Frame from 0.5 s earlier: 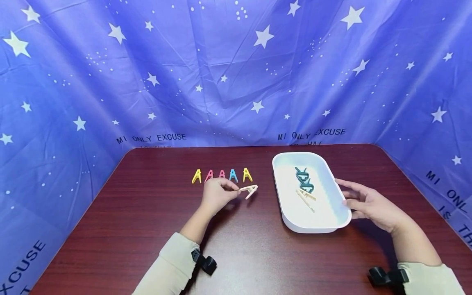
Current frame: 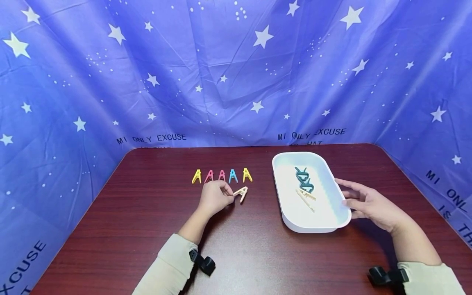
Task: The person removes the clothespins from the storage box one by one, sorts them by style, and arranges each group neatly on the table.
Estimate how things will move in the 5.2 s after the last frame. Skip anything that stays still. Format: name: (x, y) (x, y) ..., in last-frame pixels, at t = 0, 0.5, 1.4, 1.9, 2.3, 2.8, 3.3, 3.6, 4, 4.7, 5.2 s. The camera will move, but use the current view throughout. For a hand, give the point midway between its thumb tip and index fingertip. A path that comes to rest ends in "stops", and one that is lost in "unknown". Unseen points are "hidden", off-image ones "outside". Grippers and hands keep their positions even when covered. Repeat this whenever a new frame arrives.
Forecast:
left hand: (235, 198) (242, 203) (250, 203) (251, 197) (259, 190) (275, 184) (295, 177) (305, 173) (313, 174) (310, 187) (305, 191)

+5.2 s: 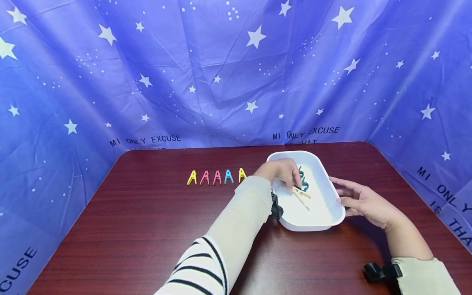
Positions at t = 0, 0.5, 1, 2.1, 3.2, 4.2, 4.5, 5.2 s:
beige clothespin: (301, 195) (301, 195) (304, 196) (299, 180) (258, 182) (227, 196) (220, 203) (225, 199)
left hand: (300, 190) (300, 192) (303, 193) (296, 178) (259, 183) (225, 198) (219, 202) (225, 193)

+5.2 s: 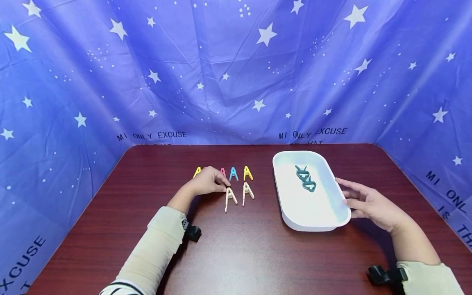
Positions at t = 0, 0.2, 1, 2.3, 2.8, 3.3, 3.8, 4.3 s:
left hand: (230, 190) (232, 192) (234, 197) (252, 171) (270, 161) (290, 155) (306, 159) (313, 168)

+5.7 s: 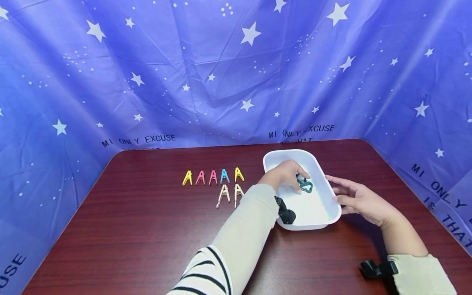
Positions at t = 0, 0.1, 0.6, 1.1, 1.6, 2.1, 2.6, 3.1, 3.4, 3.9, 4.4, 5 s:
dark green clip: (305, 185) (304, 186) (306, 188) (310, 181) (303, 177) (290, 177) (268, 178) (251, 183) (239, 189) (230, 210) (241, 225) (243, 225)
left hand: (310, 186) (310, 187) (310, 188) (314, 180) (307, 178) (293, 173) (274, 176) (256, 183) (244, 187) (236, 208) (247, 223) (249, 225)

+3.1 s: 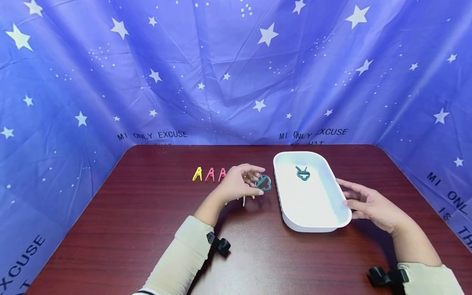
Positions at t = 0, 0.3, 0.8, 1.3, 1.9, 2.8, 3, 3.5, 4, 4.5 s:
dark green clip: (263, 182) (251, 187) (241, 207) (251, 223) stops
left hand: (267, 182) (255, 186) (246, 206) (256, 222) (258, 223) (267, 197) (273, 191) (290, 173) (307, 163) (313, 161)

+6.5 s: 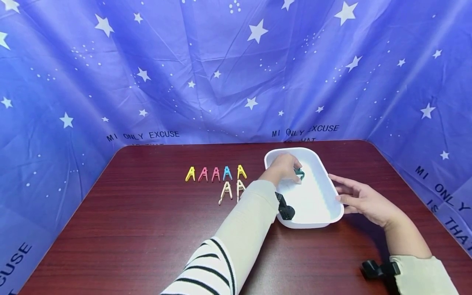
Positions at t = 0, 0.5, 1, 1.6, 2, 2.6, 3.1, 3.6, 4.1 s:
dark green clip: (299, 173) (302, 177) (308, 175) (301, 170) (295, 175) (280, 181) (263, 185) (246, 190) (230, 198)
left hand: (305, 175) (306, 177) (311, 175) (306, 170) (300, 175) (284, 181) (268, 186) (250, 191) (234, 200)

